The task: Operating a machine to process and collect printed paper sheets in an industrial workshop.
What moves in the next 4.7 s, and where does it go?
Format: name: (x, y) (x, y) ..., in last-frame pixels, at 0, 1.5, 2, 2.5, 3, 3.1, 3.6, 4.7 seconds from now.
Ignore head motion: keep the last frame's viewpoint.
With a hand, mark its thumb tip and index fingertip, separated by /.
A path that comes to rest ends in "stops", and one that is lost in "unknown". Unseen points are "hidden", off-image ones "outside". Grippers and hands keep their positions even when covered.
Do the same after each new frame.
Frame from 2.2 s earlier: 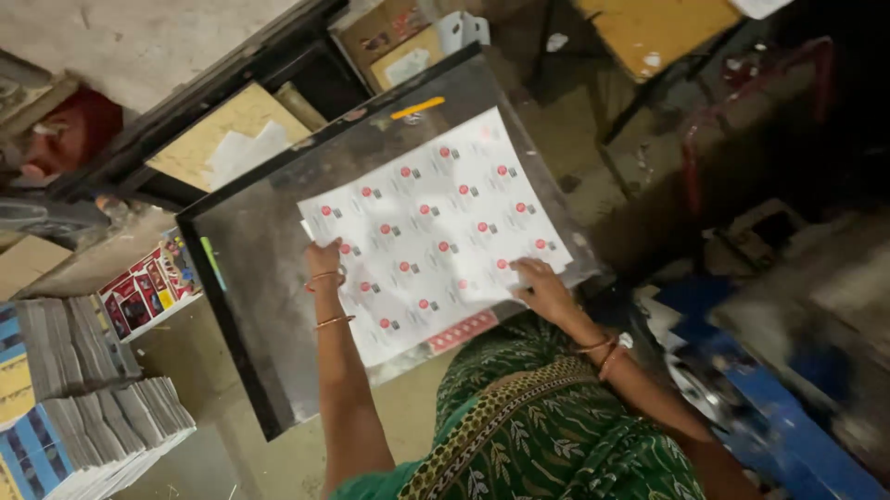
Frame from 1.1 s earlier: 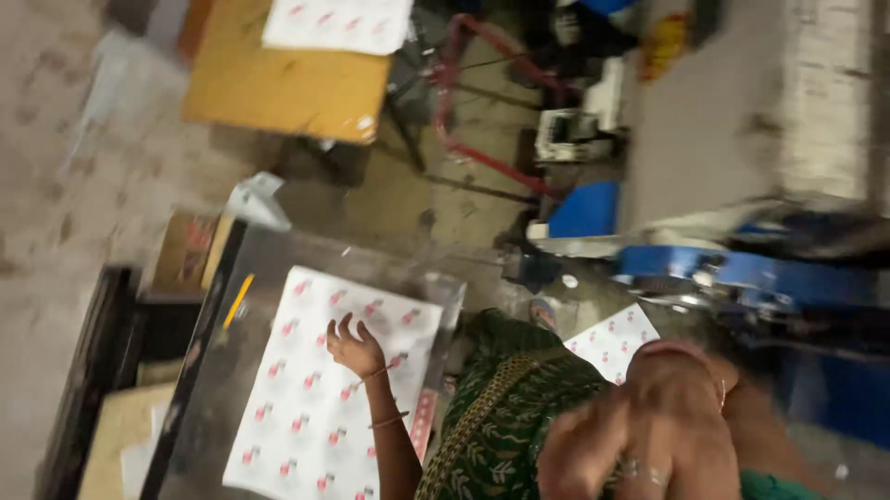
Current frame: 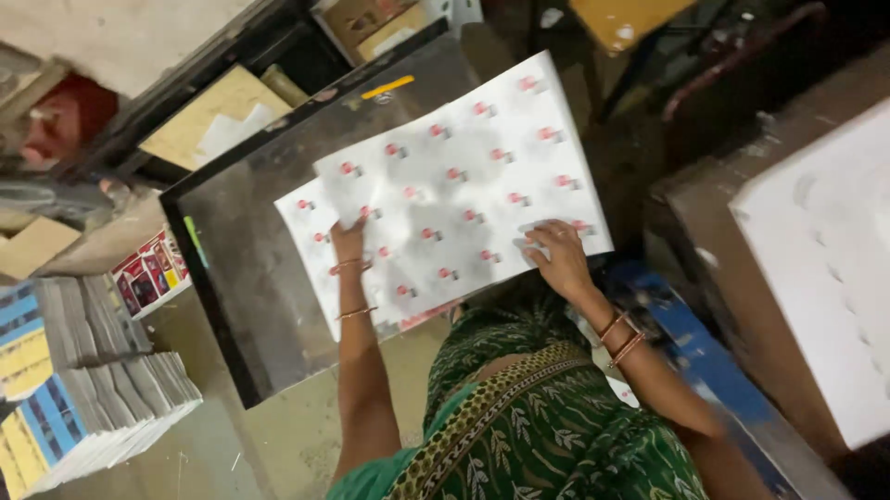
printed paper sheet: (459, 187) (506, 230) (506, 230) hidden hidden hidden hidden hidden
printed paper sheet: hidden hidden outside (448, 223) (440, 234) (446, 229) (434, 222) (434, 222)
printed paper sheet: hidden hidden outside hidden hidden hidden hidden (720, 204)
left hand: (367, 213)/(357, 211) (541, 199)/(542, 178) (622, 213)/(625, 198) (356, 235)/(350, 230) (327, 209)/(323, 196) (331, 203)/(334, 193) (484, 201)/(471, 177) (566, 231)/(564, 210)
right hand: (526, 251)/(527, 232) outside (714, 216)/(766, 202) (528, 266)/(528, 242) (567, 276)/(575, 234) (562, 271)/(574, 237) (621, 286)/(626, 277) (600, 259)/(597, 229)

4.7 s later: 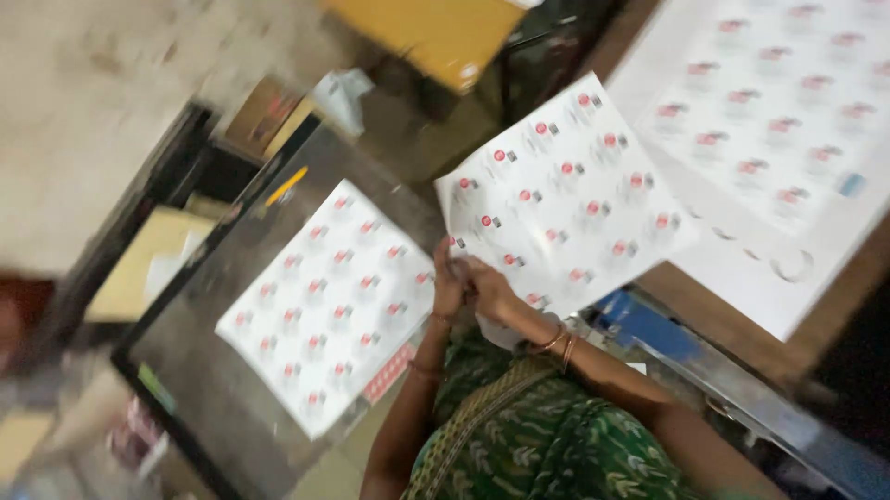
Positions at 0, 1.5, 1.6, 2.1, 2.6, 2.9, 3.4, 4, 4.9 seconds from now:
printed paper sheet: (559, 201) (324, 300) (324, 300) (324, 300) (324, 300) (324, 300) (324, 300) (324, 300) hidden
printed paper sheet: (772, 104) hidden hidden (845, 108) (649, 108) (764, 109) outside (417, 158) (329, 305)
left hand: (458, 267)/(448, 250) (374, 265)/(357, 249) (396, 260)/(383, 243) (453, 245)/(443, 230) (439, 220)/(436, 209) (364, 256)/(360, 247) (352, 272)/(344, 262) (404, 276)/(381, 240) (251, 332)/(228, 332)
right hand: (481, 285)/(469, 260) (546, 285)/(546, 282) (626, 267)/(623, 271) (724, 166)/(797, 162) (578, 179)/(595, 153) (601, 188)/(645, 143) (817, 177)/(871, 176) (431, 195)/(427, 175) (409, 320)/(398, 274)

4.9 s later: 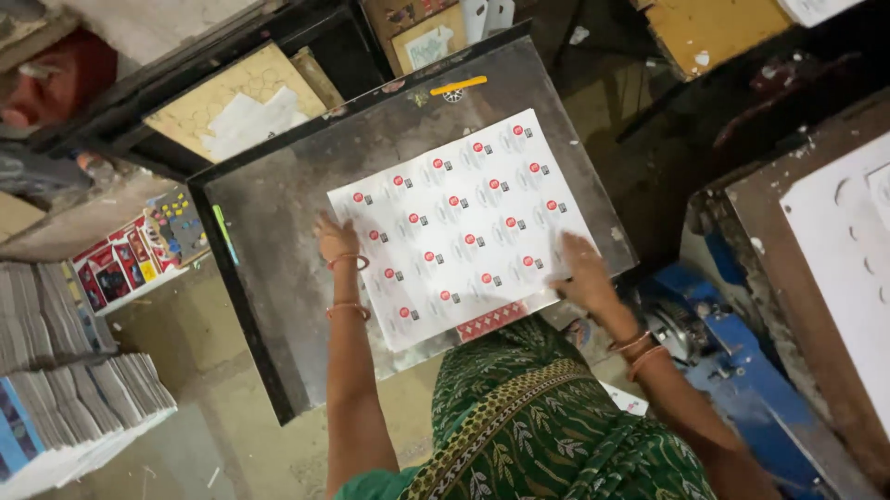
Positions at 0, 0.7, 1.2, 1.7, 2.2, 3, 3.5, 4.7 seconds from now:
printed paper sheet: (456, 229) (487, 238) (504, 241) (504, 241) (504, 241) hidden hidden hidden
printed paper sheet: hidden hidden hidden hidden outside (477, 250) (493, 251) (511, 240)
left hand: (352, 220)/(329, 209) (369, 203)/(357, 189) (473, 213)/(470, 196) (581, 210)/(582, 192) (657, 246)/(657, 223) (366, 248)/(352, 250) (364, 207)/(364, 202) (669, 259)/(669, 234)
right hand: (550, 282)/(563, 232) (624, 264)/(635, 246) outside outside (887, 279)/outside (559, 298)/(561, 271) (600, 298)/(619, 259) (849, 268)/outside

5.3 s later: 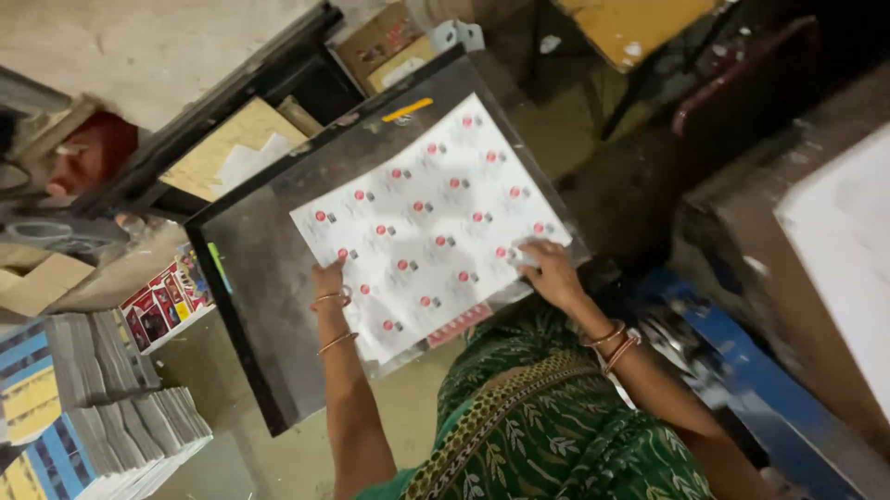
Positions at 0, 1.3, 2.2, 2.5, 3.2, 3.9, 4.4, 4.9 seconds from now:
printed paper sheet: (428, 229) (511, 230) (511, 230) hidden hidden hidden hidden hidden
printed paper sheet: hidden hidden (637, 181) (447, 238) (450, 243) (576, 268) stops
printed paper sheet: hidden hidden outside hidden hidden hidden outside (489, 231)
left hand: (346, 251)/(342, 252) (539, 225)/(538, 205) (493, 200)/(487, 194) (359, 256)/(353, 259) (343, 221)/(335, 214) (558, 217)/(561, 204) (606, 245)/(604, 225) (384, 245)/(377, 244)
right hand: (523, 268)/(522, 246) (815, 309)/(801, 310) (584, 262)/(589, 238) (531, 286)/(532, 263) (564, 279)/(580, 236) outside (751, 241)/(799, 240) (563, 275)/(563, 256)

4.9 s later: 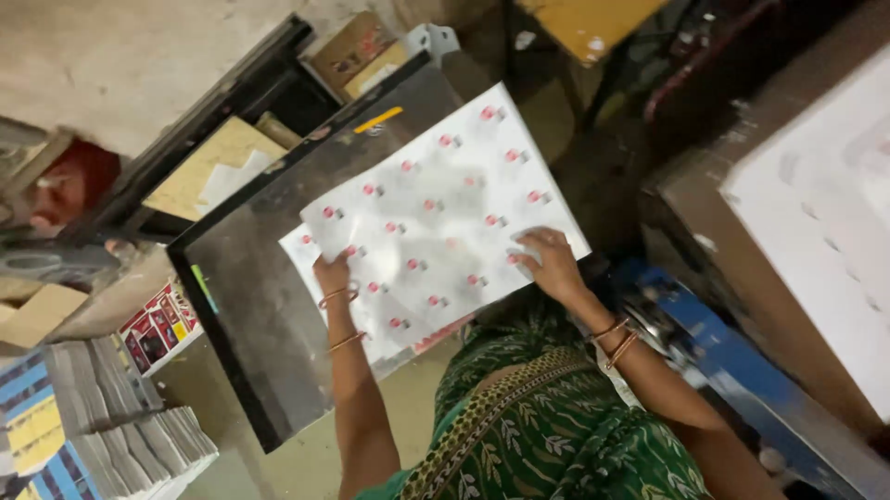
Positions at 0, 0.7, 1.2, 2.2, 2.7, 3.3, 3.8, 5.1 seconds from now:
printed paper sheet: (442, 222) (421, 251) (411, 246) (411, 246) hidden hidden hidden hidden
printed paper sheet: hidden hidden hidden (755, 209) (412, 227) (431, 247) (416, 242) (416, 242)
printed paper sheet: hidden hidden hidden outside hidden hidden hidden (478, 222)
left hand: (351, 247)/(345, 247) (313, 239)/(314, 231) (475, 232)/(469, 216) (593, 264)/(591, 225) (364, 314)/(358, 320) (320, 232)/(313, 230) (408, 221)/(398, 206) (387, 257)/(389, 262)
right hand: (519, 259)/(518, 240) (532, 275)/(542, 236) (616, 290)/(623, 279) (624, 258)/(629, 242) (485, 291)/(482, 263) (535, 271)/(533, 223) (665, 267)/(687, 241) (503, 293)/(493, 263)

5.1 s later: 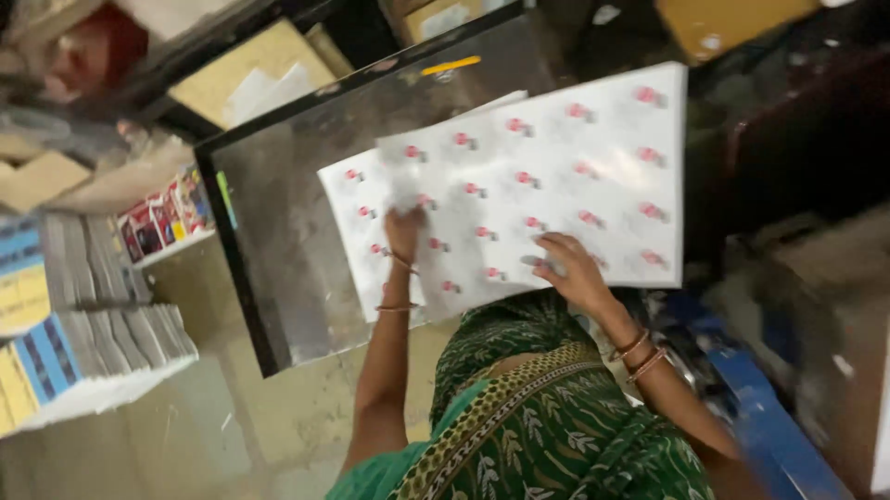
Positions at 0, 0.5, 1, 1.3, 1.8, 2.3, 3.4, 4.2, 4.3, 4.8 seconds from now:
printed paper sheet: (535, 194) (468, 201) (476, 194) (476, 194) (476, 194) (476, 194) hidden hidden hidden hidden
printed paper sheet: hidden hidden hidden hidden outside (550, 173) (495, 199) stops
printed paper sheet: hidden hidden hidden hidden outside hidden hidden outside outside (514, 172)
left hand: (421, 205)/(420, 211) (363, 169)/(350, 148) (424, 152)/(412, 135) (554, 198)/(559, 175) (579, 224)/(586, 201) (433, 198)/(425, 193) (463, 171)/(454, 150) (618, 229)/(627, 207) (637, 244)/(646, 217) (412, 188)/(405, 184)
right hand: (534, 273)/(534, 240) (581, 273)/(609, 215) (616, 269)/(632, 247) outside outside (560, 277)/(559, 243) (623, 275)/(633, 264) outside (881, 259)/(885, 255) (608, 226)/(603, 230)

